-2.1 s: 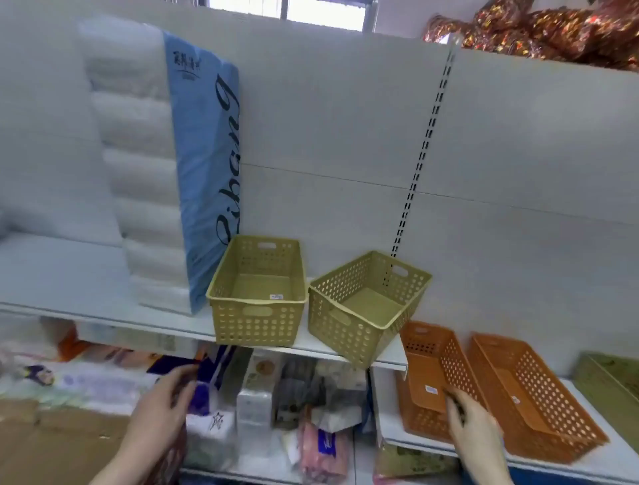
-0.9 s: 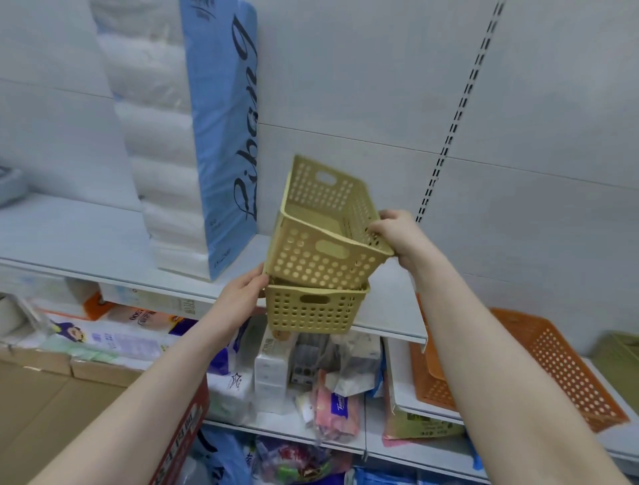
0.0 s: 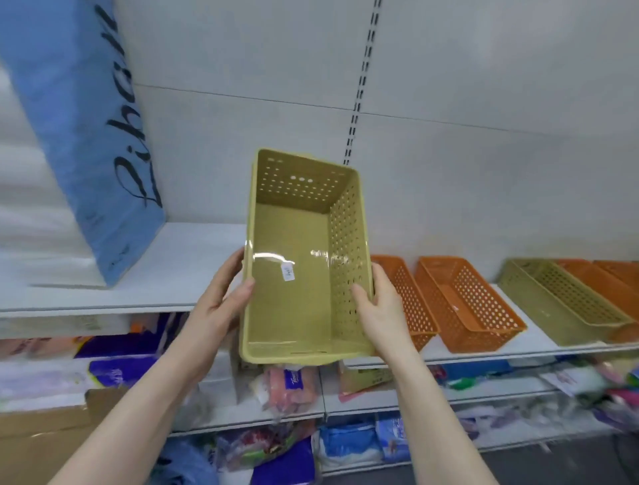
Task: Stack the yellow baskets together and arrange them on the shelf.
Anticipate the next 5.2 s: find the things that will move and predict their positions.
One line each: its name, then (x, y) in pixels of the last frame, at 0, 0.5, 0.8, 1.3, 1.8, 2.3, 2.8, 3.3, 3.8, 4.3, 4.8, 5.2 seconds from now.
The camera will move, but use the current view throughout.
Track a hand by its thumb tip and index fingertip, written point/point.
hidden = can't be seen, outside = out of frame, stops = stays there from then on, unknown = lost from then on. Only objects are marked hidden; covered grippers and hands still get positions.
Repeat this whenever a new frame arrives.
yellow perforated basket: (303, 270) (469, 327) (555, 326) (608, 293) (554, 255) (564, 342) (573, 350) (595, 256) outside outside outside outside
yellow perforated basket: (304, 258) (477, 320) (567, 321) outside (613, 253) (544, 292) (549, 300) outside outside outside outside outside
yellow perforated basket: (559, 300) (559, 300) (559, 300) (559, 300) (573, 304) (572, 349) (614, 337) outside outside outside outside outside
left hand: (254, 277)/(249, 243) (468, 328)/(449, 281) (558, 333)/(546, 292) (601, 290)/(570, 278) (551, 295)/(543, 285) (547, 304)/(540, 295) (564, 290)/(549, 293) outside outside outside outside outside
right hand: (355, 284)/(349, 264) (535, 346)/(533, 327) (632, 346)/(631, 326) outside outside (600, 288)/(585, 281) (593, 296)/(579, 290) outside outside outside outside outside

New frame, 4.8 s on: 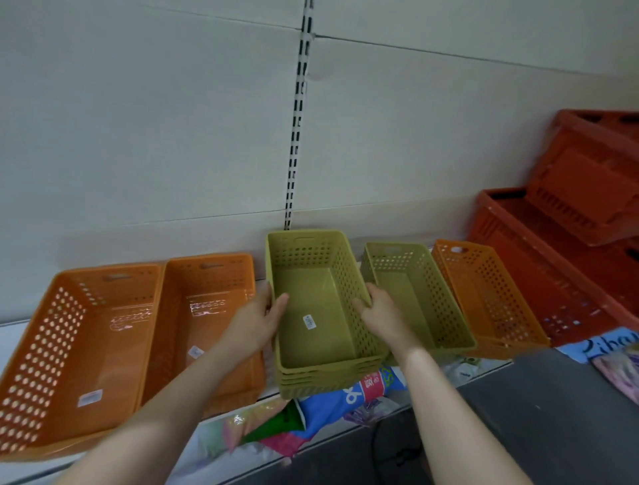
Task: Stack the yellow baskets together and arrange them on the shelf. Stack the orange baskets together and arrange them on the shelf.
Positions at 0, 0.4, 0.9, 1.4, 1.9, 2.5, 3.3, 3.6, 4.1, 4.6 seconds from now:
yellow perforated basket: (324, 376) (317, 376) (331, 376) (337, 366) (337, 366) (337, 366) hidden hidden hidden hidden
yellow perforated basket: (319, 302) (310, 303) (317, 306) (336, 358) (336, 358) (336, 358) hidden hidden hidden hidden
yellow perforated basket: (324, 385) (318, 384) (330, 384) (335, 374) (335, 374) (335, 374) hidden hidden hidden hidden
yellow perforated basket: (321, 393) (322, 391) (333, 392) (331, 383) (331, 383) (331, 383) hidden hidden hidden hidden
yellow perforated basket: (417, 298) (411, 302) (421, 269) (342, 271) (329, 298) (337, 293) stops
left hand: (287, 296)/(283, 285) (281, 302)/(273, 276) (292, 313)/(284, 294) (290, 327)/(289, 308) (301, 319)/(288, 308) (183, 394)/(183, 370) unknown
right hand: (354, 296)/(355, 284) (447, 301)/(442, 292) (451, 247)/(448, 238) (384, 247)/(374, 244) (378, 279)/(363, 262) (279, 295)/(267, 273) outside outside outside outside

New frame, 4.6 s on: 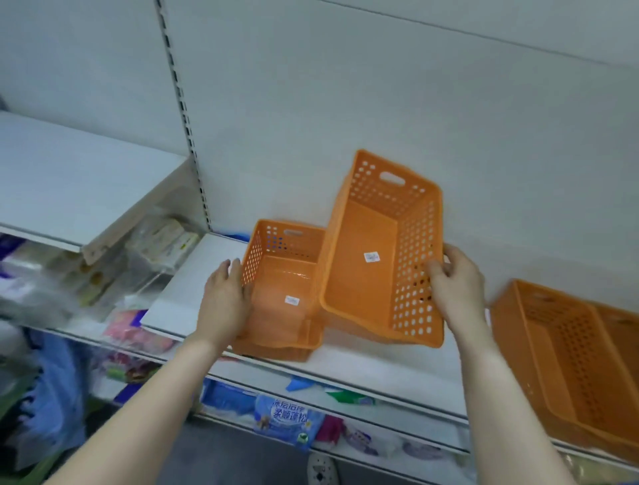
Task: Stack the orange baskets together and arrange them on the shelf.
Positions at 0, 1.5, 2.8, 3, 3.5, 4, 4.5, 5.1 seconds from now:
orange perforated basket: (282, 290) (502, 352) (559, 438) (533, 437) (549, 443) (562, 450) (564, 476) hidden
orange perforated basket: (384, 250) (546, 317) (574, 364) (564, 365) (550, 364) (530, 427) (530, 459) hidden
orange perforated basket: (559, 360) hidden (593, 455) (568, 455) (580, 465) (580, 470) outside hidden
orange perforated basket: (621, 350) (621, 350) (620, 385) (607, 381) outside (542, 352) (549, 377) outside
left hand: (243, 284)/(236, 270) (489, 310)/(491, 304) (536, 339)/(527, 330) (517, 339)/(510, 326) (527, 342)/(522, 330) (536, 335)/(516, 335) (555, 336)/(534, 320) outside
right hand: (429, 261)/(428, 248) outside outside outside outside outside/(633, 386) outside/(626, 385) outside

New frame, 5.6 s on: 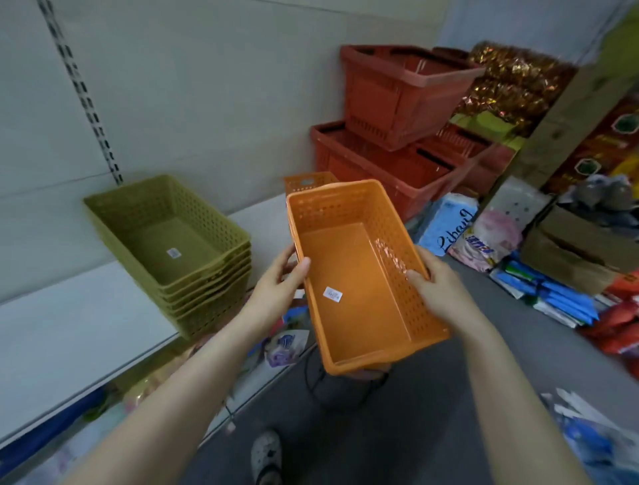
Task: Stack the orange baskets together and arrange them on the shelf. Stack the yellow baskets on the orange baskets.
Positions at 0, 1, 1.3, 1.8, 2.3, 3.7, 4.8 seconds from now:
yellow perforated basket: (168, 238) (168, 238) (168, 238) (168, 238) (174, 235) (179, 90) (247, 141)
orange perforated basket: (361, 272) (318, 181) (285, 191) (276, 192) (279, 188) (243, 204) (243, 204)
orange perforated basket: (310, 183) (310, 183) (349, 189) (331, 212) (291, 226) (240, 243) (240, 243)
left hand: (310, 256)/(302, 239) (293, 175)/(299, 194) (273, 191)/(269, 194) (276, 187)/(268, 193) (149, 253)/(123, 247) (53, 60)/(27, 52) (191, 148)/(161, 135)
right hand: (408, 267)/(399, 242) (350, 177)/(343, 175) (312, 172)/(305, 173) (303, 181)/(295, 178) (269, 171)/(262, 152) (265, 100)/(259, 109) (305, 154)/(303, 164)

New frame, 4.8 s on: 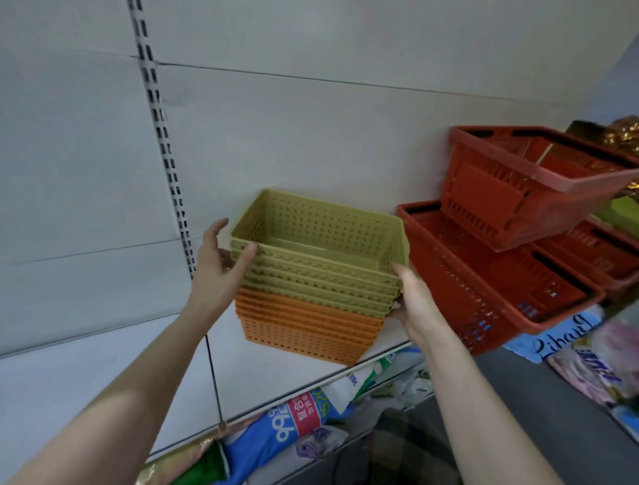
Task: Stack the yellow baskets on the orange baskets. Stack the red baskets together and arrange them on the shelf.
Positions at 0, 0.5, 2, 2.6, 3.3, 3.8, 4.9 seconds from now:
yellow perforated basket: (321, 235) (288, 227) (279, 226) stops
red shopping basket: (529, 185) (529, 185) (599, 189) (559, 218) (511, 269) (498, 265) (492, 266)
red shopping basket: (489, 280) (489, 280) (576, 284) (563, 325) (568, 331) (551, 330) (547, 326)
red shopping basket: (594, 250) (594, 250) (594, 250) (594, 250) (594, 250) (594, 250) (565, 242)
left hand: (255, 243)/(230, 221) (233, 272)/(210, 237) (506, 289)/(491, 273) (475, 298)/(453, 286) (489, 270)/(477, 295) (477, 273)/(463, 295) (544, 242)/(524, 234)
right hand: (388, 264)/(382, 265) (370, 217)/(353, 226) (623, 204)/(629, 201) (608, 212)/(600, 208) (533, 252)/(525, 247) (523, 249)/(519, 242) (592, 223)/(580, 219)

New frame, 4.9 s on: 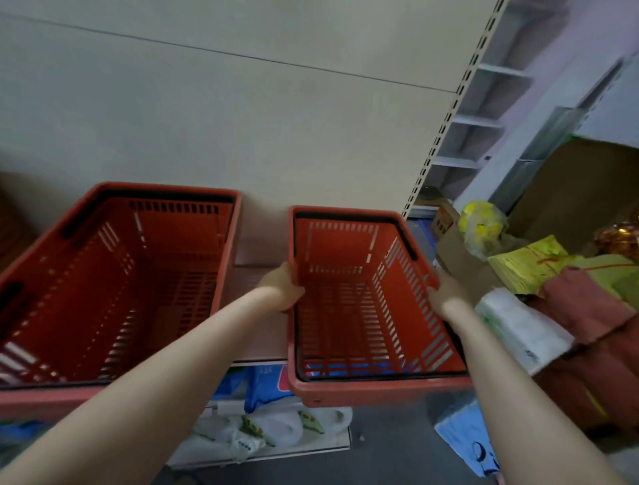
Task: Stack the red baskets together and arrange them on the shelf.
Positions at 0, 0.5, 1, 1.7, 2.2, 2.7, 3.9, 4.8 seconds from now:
red shopping basket: (125, 290) (125, 290) (125, 290) (125, 290) (125, 290) (121, 425) hidden hidden
red shopping basket: (80, 408) (80, 408) (80, 408) (80, 408) (80, 408) (94, 440) hidden hidden
red shopping basket: (364, 300) (351, 280) outside (30, 245) (108, 288) (113, 303) hidden hidden
left hand: (300, 289)/(293, 272) (264, 267)/(271, 236) outside outside (9, 259)/(24, 231) (10, 254)/(25, 224) unknown
right hand: (424, 282)/(424, 273) (469, 283)/(468, 248) (376, 40)/outside (185, 234)/(186, 190) (203, 252)/(228, 250) (215, 240)/(218, 243) outside unknown

